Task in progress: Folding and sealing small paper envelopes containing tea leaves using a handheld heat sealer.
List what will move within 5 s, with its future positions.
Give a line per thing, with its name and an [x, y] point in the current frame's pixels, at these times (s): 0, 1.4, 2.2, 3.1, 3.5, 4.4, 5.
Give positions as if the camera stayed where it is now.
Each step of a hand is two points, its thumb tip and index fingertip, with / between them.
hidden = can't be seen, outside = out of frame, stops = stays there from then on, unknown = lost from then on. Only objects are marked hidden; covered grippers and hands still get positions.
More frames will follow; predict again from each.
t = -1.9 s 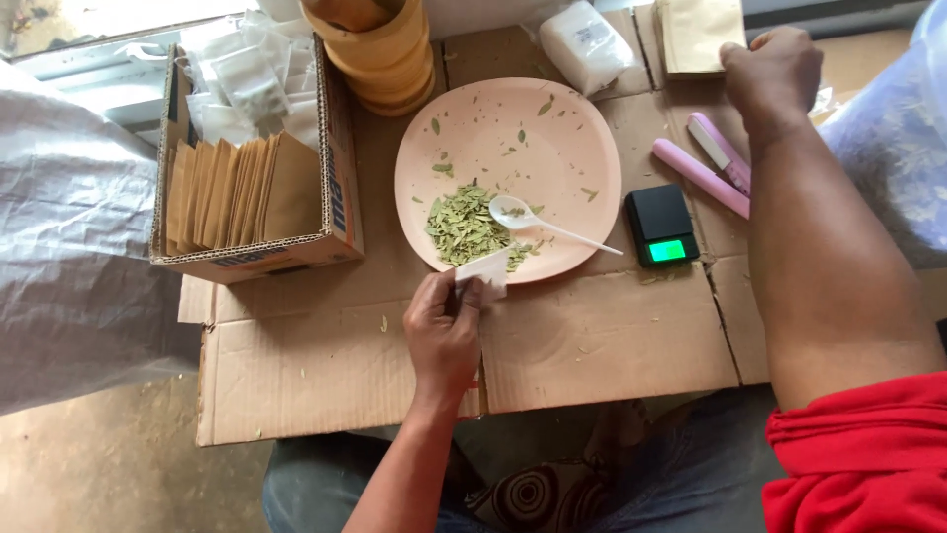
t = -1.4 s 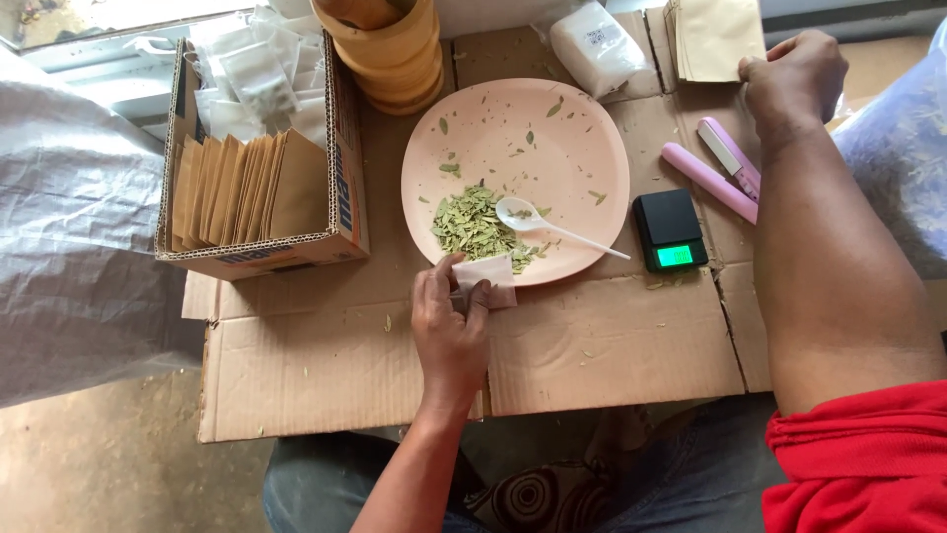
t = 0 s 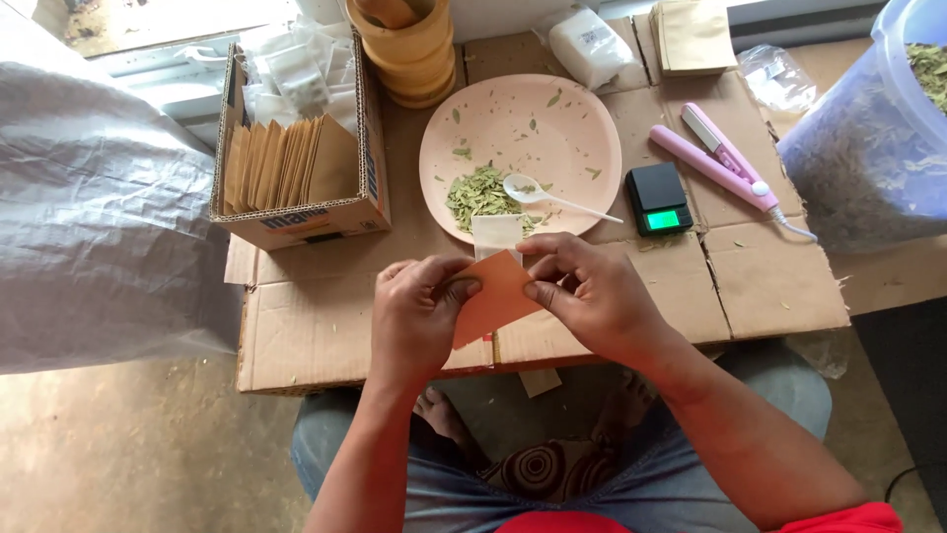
brown paper envelope: [493, 296] [491, 306] [485, 299] [477, 293] [472, 298] [458, 289] [437, 286]
left hand: [482, 281]/[471, 264] [490, 281]/[494, 267] [449, 281]/[447, 261] [407, 279]/[408, 255] [415, 280]/[407, 247] [468, 317]/[448, 246] [458, 321]/[423, 244]
right hand: [527, 286]/[520, 247] [520, 305]/[512, 290] [521, 308]/[515, 310] [511, 286]/[490, 285] [506, 288]/[493, 306] [545, 279]/[489, 272] [490, 236]/[489, 203]

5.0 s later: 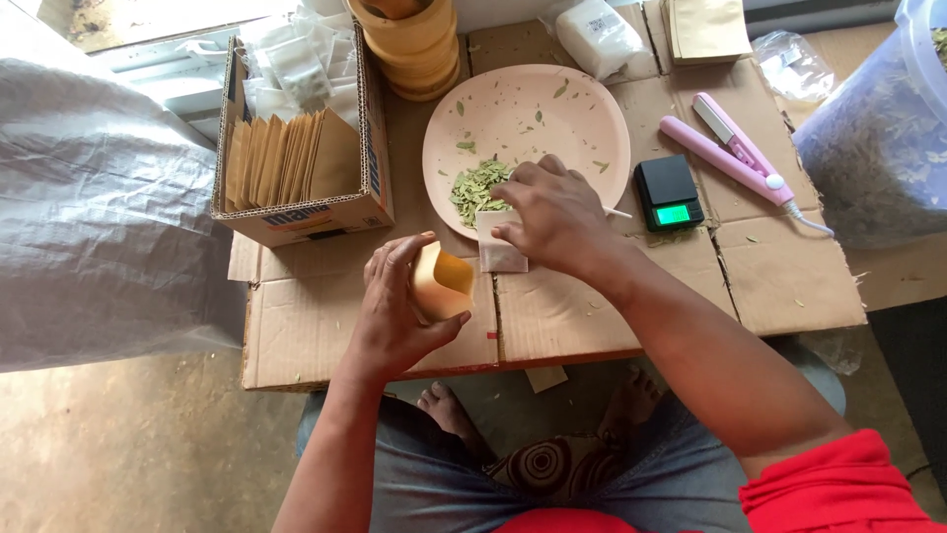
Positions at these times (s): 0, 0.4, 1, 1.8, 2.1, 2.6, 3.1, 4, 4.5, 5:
white tea bag: [500, 243] [508, 228] [522, 245] [514, 243] [515, 246] [516, 259] [518, 262] [524, 292] hidden hidden
brown paper envelope: [442, 283] [443, 278] [468, 274] [470, 277] [471, 276] [478, 276] [481, 276] [492, 298] [500, 285] [469, 268]
left hand: [464, 317]/[428, 240] [465, 317]/[432, 230] [489, 320]/[465, 228] [491, 325]/[467, 228] [489, 325]/[467, 229] [490, 328]/[474, 229] [487, 330]/[480, 228] [494, 358]/[505, 249] [489, 318]/[502, 231] [408, 250]/[426, 222]
right hand: [496, 231]/[496, 197] [506, 212]/[515, 209] [532, 210]/[531, 216] [528, 211]/[528, 215] [532, 215]/[535, 219] [505, 257]/[522, 255] [521, 263]/[532, 259] [543, 288]/[512, 285] [514, 286]/[537, 283] [484, 292]/[505, 285]

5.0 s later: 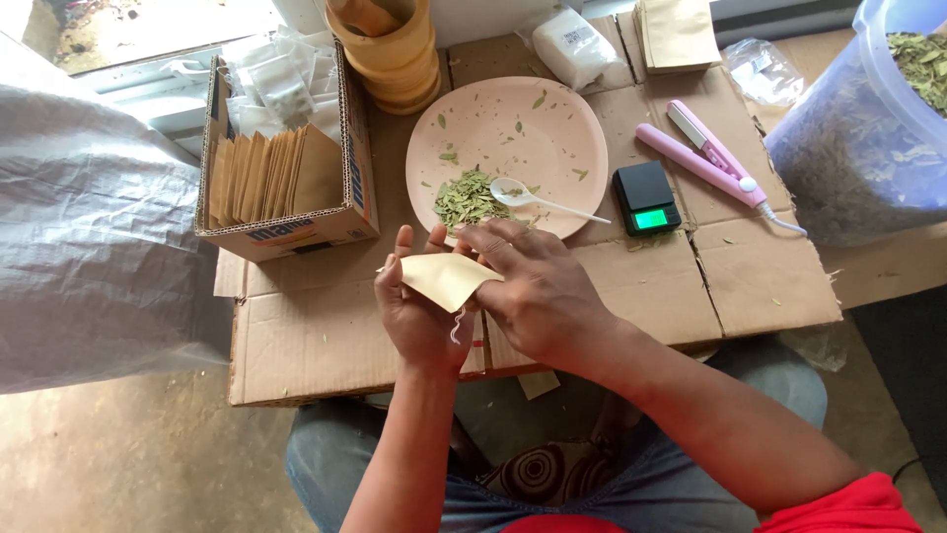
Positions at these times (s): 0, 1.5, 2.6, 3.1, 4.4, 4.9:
brown paper envelope: [447, 278] [455, 292] [452, 289] [455, 287] [474, 294] [476, 292]
left hand: [387, 263]/[405, 235] [423, 267]/[427, 233] [390, 268]/[413, 236] [391, 268]/[415, 235] [425, 267]/[439, 230] [423, 265]/[439, 229]
right hand: [461, 301]/[482, 293] [480, 323]/[492, 310] [502, 319]/[491, 309] [497, 327]/[482, 308] [504, 333]/[494, 316] [500, 332]/[493, 316]

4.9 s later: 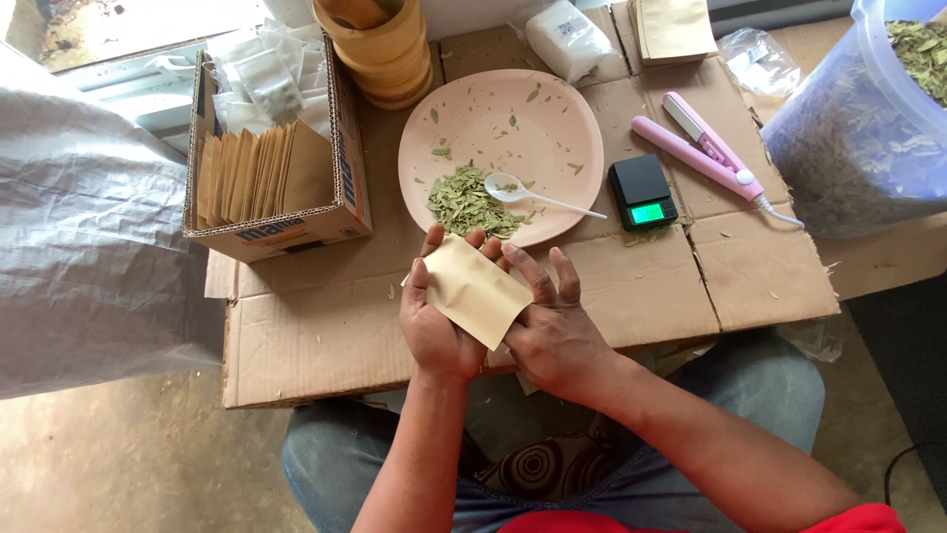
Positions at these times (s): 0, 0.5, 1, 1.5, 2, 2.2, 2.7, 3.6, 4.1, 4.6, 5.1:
brown paper envelope: [472, 290] [468, 289] [468, 290] [464, 289] [445, 282] [451, 285] [455, 287] [454, 286] [457, 292] [468, 306] [482, 317]
left hand: [419, 263]/[435, 226] [410, 265]/[431, 228] [413, 265]/[433, 230] [408, 266]/[431, 231] [389, 266]/[413, 229] [392, 271]/[417, 234] [400, 273]/[424, 238] [395, 272]/[422, 238] [401, 276]/[444, 245] [466, 322]/[452, 281] [460, 288]/[469, 303]
right hand: [497, 331]/[490, 315] [493, 329]/[492, 317] [490, 326]/[494, 317] [486, 329]/[482, 319] [490, 331]/[486, 310] [480, 317]/[483, 311] [490, 284]/[487, 288] [504, 303]/[487, 292] [487, 289]/[484, 288] [490, 278]/[478, 271] [500, 275]/[500, 249]

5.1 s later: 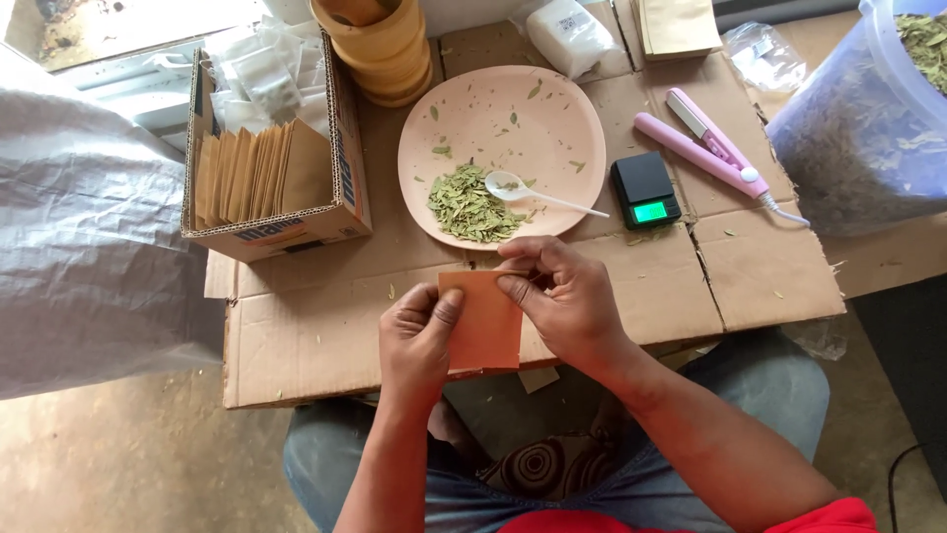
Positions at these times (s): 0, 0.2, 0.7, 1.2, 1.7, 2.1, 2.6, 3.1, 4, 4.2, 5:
brown paper envelope: [481, 318] [477, 319] [474, 305] [468, 288] [474, 294] [470, 292] [470, 303] stops
pink handheld heat sealer: [707, 148] [707, 148] [707, 148] [704, 148] [717, 123] [562, 243] [503, 267] [495, 267] stops
left hand: [458, 289]/[468, 303] [459, 293]/[464, 307] [454, 284]/[458, 286] [441, 267]/[450, 276] [446, 271]/[452, 287] [442, 271]/[452, 282] [444, 272]/[453, 278] [441, 275]/[450, 280] stops
right hand: [499, 276]/[499, 249] [502, 271]/[508, 240] [520, 277]/[525, 249] [703, 180]/[736, 133] [729, 166]/[754, 129] [586, 278]/[584, 224] [527, 294]/[529, 256] [519, 294]/[520, 259] stops

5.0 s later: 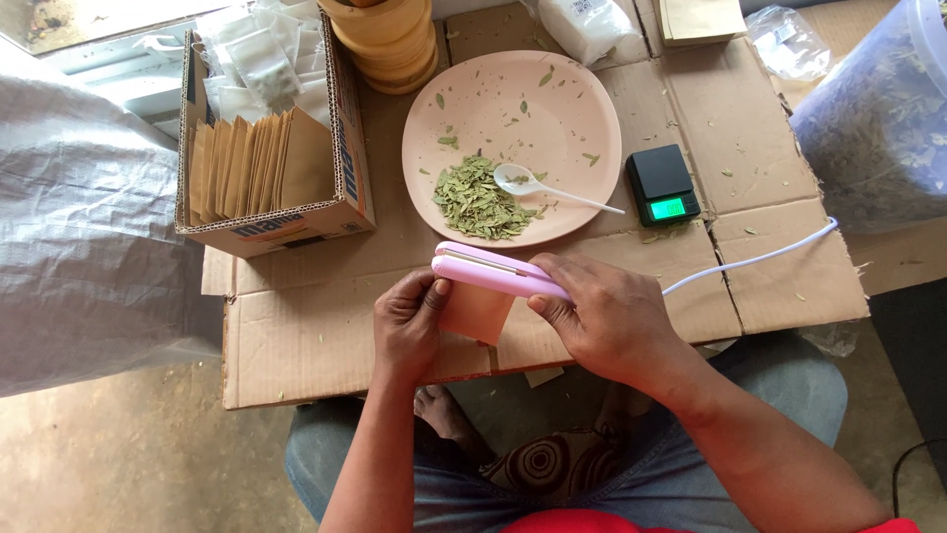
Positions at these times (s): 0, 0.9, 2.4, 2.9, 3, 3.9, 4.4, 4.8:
brown paper envelope: [475, 308] [477, 308] [476, 307] [477, 305] [479, 304] [491, 295] stops
left hand: [443, 278]/[452, 283] [443, 277]/[454, 281] [446, 277]/[455, 282] [450, 281]/[456, 279] [454, 283]/[457, 278] [466, 295]/[457, 279] stops

